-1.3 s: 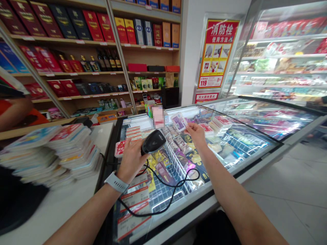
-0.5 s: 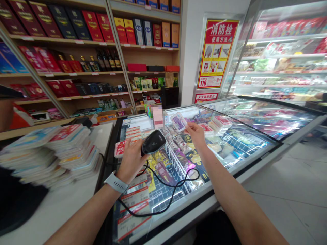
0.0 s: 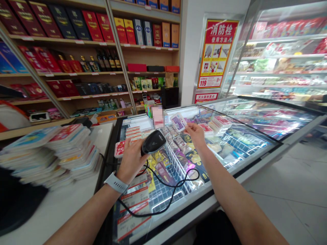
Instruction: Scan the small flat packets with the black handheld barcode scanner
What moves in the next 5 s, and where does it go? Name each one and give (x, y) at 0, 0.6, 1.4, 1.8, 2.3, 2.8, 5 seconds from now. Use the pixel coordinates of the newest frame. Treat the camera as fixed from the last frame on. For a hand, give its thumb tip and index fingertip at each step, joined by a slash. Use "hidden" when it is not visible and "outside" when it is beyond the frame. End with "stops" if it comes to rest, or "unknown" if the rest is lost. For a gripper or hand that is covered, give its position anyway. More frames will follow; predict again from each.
purple and white flat packet: (179, 123) (189, 121) (205, 124) stops
right hand: (185, 126)/(186, 125) (194, 123)/(196, 122) (208, 128)/(208, 126) (207, 130)/(206, 129) (206, 132)/(206, 128) (200, 129)/(203, 123) unknown

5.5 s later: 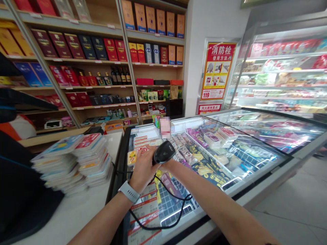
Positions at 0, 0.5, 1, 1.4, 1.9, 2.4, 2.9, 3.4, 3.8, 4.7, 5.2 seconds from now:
red and white flat packet: hidden hidden hidden (175, 157) (178, 153) (186, 149) (183, 145) (183, 147) (187, 145) (188, 143) (189, 141)

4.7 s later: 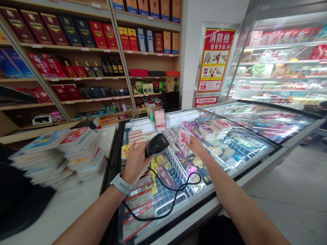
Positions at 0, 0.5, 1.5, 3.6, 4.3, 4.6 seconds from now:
red and white flat packet: (183, 135) (184, 134) (186, 129) hidden (186, 128) (188, 127)

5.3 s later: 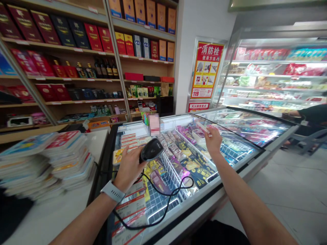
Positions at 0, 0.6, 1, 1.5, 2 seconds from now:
right hand: (207, 133)/(207, 129) (202, 138)/(200, 136) (202, 138)/(200, 136) (200, 139)/(199, 134) (187, 140)/(186, 136)

